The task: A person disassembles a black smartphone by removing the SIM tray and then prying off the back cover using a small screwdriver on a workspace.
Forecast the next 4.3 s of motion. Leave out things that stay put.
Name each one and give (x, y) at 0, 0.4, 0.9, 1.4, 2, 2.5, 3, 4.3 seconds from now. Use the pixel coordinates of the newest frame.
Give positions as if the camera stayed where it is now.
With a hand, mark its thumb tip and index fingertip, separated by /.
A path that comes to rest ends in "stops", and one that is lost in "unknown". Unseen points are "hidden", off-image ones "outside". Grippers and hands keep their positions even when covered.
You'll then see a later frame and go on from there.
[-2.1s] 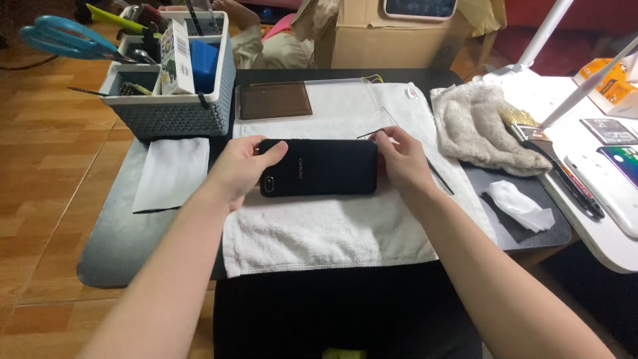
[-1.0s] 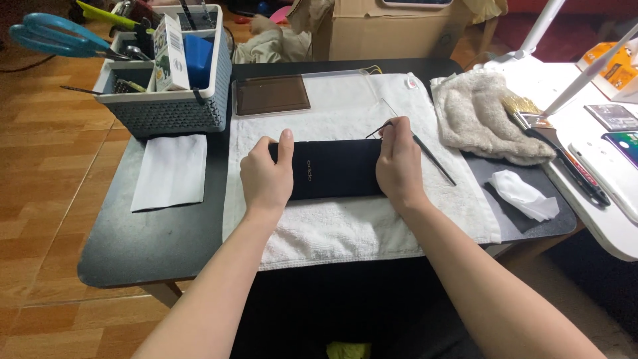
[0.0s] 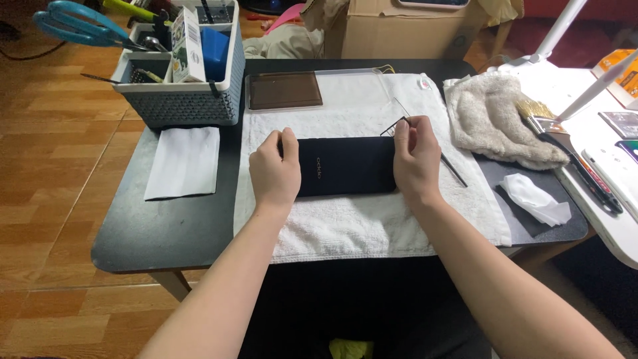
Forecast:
black smartphone: (342, 166) (341, 165) (340, 166) (337, 168) (337, 177) stops
small black SIM tray: (392, 128) (390, 128) (390, 130) (384, 110) (367, 107) (356, 101) (335, 89) (317, 75)
left hand: (283, 131)/(292, 161) (279, 130)/(292, 162) (272, 123)/(290, 162) (271, 125)/(290, 162) (295, 144)/(296, 158) (317, 119)/(316, 91) (301, 109)/(311, 105) (292, 106)/(306, 97)
right hand: (405, 124)/(399, 131) (405, 129)/(397, 129) (403, 132)/(401, 122) (398, 103)/(397, 96) (374, 125)/(377, 112) (368, 105)/(367, 97) (344, 87)/(342, 79) (329, 96)/(321, 81)

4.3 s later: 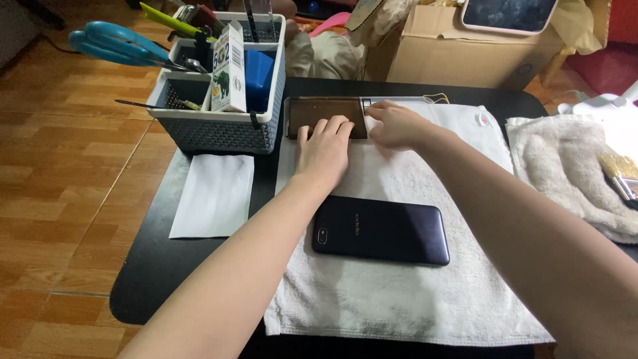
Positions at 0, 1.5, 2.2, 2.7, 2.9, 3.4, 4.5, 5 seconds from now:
long thin black-handled knife: (512, 225) (512, 225) (512, 225) (512, 225) (512, 225) (504, 137) (241, 245) (242, 265)
left hand: (337, 138)/(352, 128) (346, 138)/(352, 127) (344, 141)/(351, 129) (347, 144)/(352, 130) (337, 139)/(341, 127) (391, 151)/(385, 147) (240, 226)/(230, 219) (242, 231)/(237, 219)
right hand: (378, 129)/(369, 109) (377, 132)/(368, 109) (370, 128)/(375, 107) (396, 123)/(396, 91) (462, 155)/(463, 139) (500, 171)/(508, 174) (326, 277)/(335, 214) (328, 279)/(330, 211)

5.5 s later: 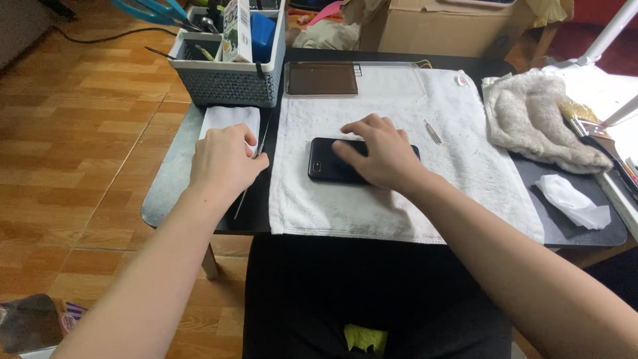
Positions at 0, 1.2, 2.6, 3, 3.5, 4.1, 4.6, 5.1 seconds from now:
black smartphone: (362, 163) (359, 161) (380, 123) (380, 124) (377, 125) (375, 127) (384, 111) (396, 123)
left hand: (260, 156)/(250, 147) (353, 179)/(352, 146) (372, 112)/(341, 112) (368, 112)/(338, 114) (361, 116)/(335, 116) (338, 114)/(331, 116) (343, 108)/(328, 102) (376, 122)/(341, 82)
right hand: (336, 147)/(343, 133) (362, 185)/(371, 146) (391, 111)/(428, 108) (379, 112)/(436, 104) (374, 119)/(447, 108) (398, 114)/(432, 116) (424, 116)/(453, 103) (378, 114)/(365, 95)

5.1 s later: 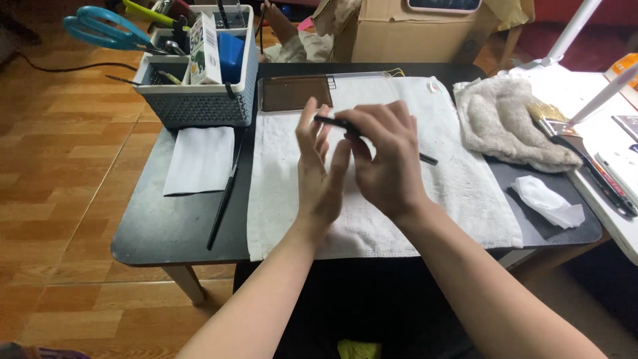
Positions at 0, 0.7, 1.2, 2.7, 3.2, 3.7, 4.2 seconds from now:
black smartphone: (371, 139) (374, 148) (376, 133) (385, 134) stops
left hand: (349, 143)/(313, 102) (329, 135)/(328, 131) (325, 135)/(330, 135) (336, 138)/(340, 136) (344, 136)/(338, 135) (351, 133)/(339, 130) (366, 139)/(338, 130)
right hand: (352, 133)/(336, 116) (391, 163)/(429, 132) (401, 136)/(423, 123) (360, 143)/(448, 129) (367, 141)/(446, 131) (371, 143)/(446, 136) (374, 140)/(449, 136)

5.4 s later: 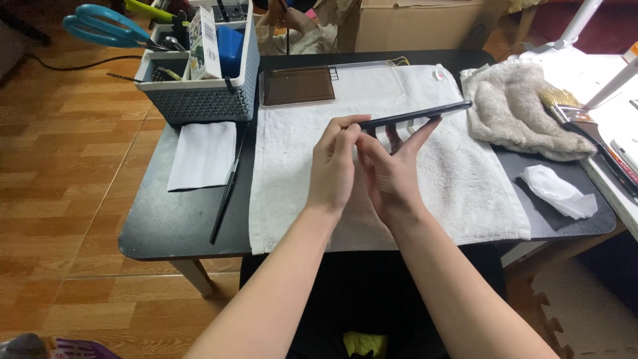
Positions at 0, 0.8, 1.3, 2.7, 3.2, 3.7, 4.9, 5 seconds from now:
black smartphone: (407, 116) (330, 139) (377, 113) (350, 143) (347, 143) (344, 145) (352, 148) (352, 149)
yellow-handled screwdriver: (170, 74) (170, 74) (177, 68) (390, 122) (379, 86) (371, 122) (350, 77) (351, 76)
left hand: (353, 122)/(369, 119) (282, 130)/(297, 137) (304, 137)/(297, 117) (326, 138)/(321, 139) (325, 141)/(324, 141) (305, 130)/(321, 137) (302, 130)/(320, 145) (301, 130)/(319, 145)
right hand: (346, 129)/(442, 109) (196, 117)/(191, 80) (143, 57)/(141, 56) (342, 121)/(325, 133) (328, 102)/(337, 110) (327, 131)/(327, 136) (310, 114)/(316, 125) (314, 112)/(319, 124)

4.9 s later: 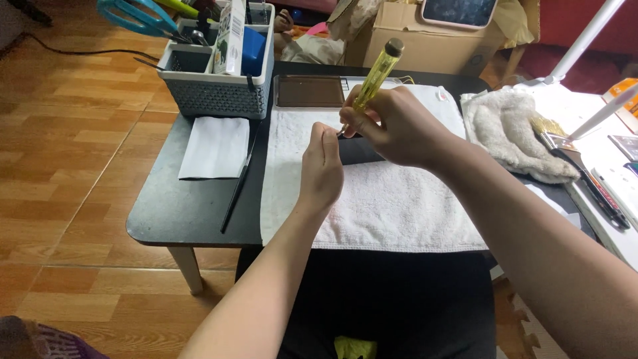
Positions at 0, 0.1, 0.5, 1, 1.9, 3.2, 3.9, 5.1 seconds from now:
black smartphone: (369, 151) (369, 152) (367, 153) (366, 154) (366, 151) (379, 152) stops
yellow-handled screwdriver: (371, 86) (372, 85) (379, 89) (386, 91) (408, 94) (441, 91) (465, 94) (492, 94)
left hand: (324, 129)/(338, 145) (323, 129)/(337, 145) (324, 129)/(336, 145) (325, 131)/(336, 145) (324, 128)/(336, 144) (356, 139)/(340, 143) stops
right hand: (340, 113)/(342, 124) (343, 112)/(345, 124) (346, 110)/(349, 121) (355, 113)/(359, 125) (376, 123)/(381, 135) (403, 117)/(405, 132) (428, 119)/(427, 134) (447, 115)/(448, 131)

